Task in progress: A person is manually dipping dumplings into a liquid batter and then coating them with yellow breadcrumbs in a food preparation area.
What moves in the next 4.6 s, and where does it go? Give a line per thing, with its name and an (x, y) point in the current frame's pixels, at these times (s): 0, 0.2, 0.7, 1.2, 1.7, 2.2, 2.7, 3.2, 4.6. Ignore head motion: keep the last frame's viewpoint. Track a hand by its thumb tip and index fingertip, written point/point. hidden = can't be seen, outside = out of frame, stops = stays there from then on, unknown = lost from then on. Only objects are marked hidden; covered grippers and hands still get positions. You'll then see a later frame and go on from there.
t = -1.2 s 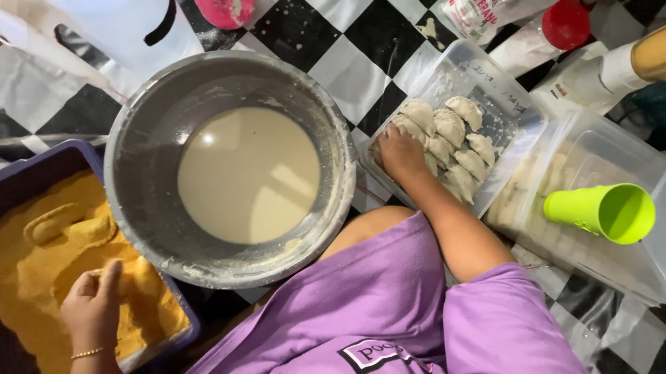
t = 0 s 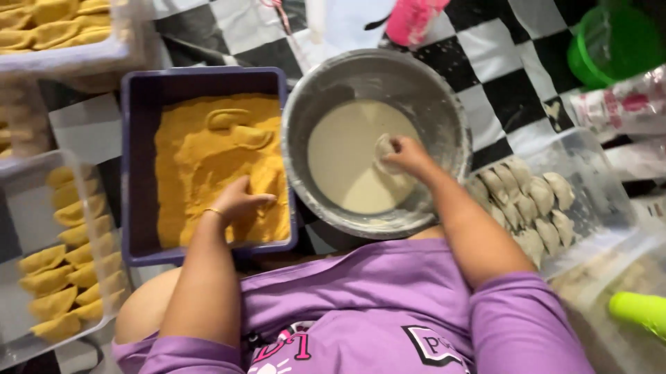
crescent-shaped dumpling: (385, 153) (367, 155) (368, 146) (366, 135) (403, 151) (273, 192) (233, 178) (238, 210) (222, 194)
left hand: (274, 205)/(258, 194) (280, 206)/(266, 194) (199, 151)/(180, 152) (211, 156)/(196, 154) (247, 183)/(226, 178) (263, 167)/(262, 182) (248, 189)/(227, 184) (215, 182)/(206, 193) (238, 202)/(222, 199)
right hand: (384, 160)/(390, 143) (368, 166)/(370, 150) (365, 137)/(351, 139) (352, 137)/(347, 128) (392, 160)/(399, 148) (280, 177)/(279, 175) (496, 150)/(498, 144) (505, 173)/(512, 173) (484, 226)/(489, 215)

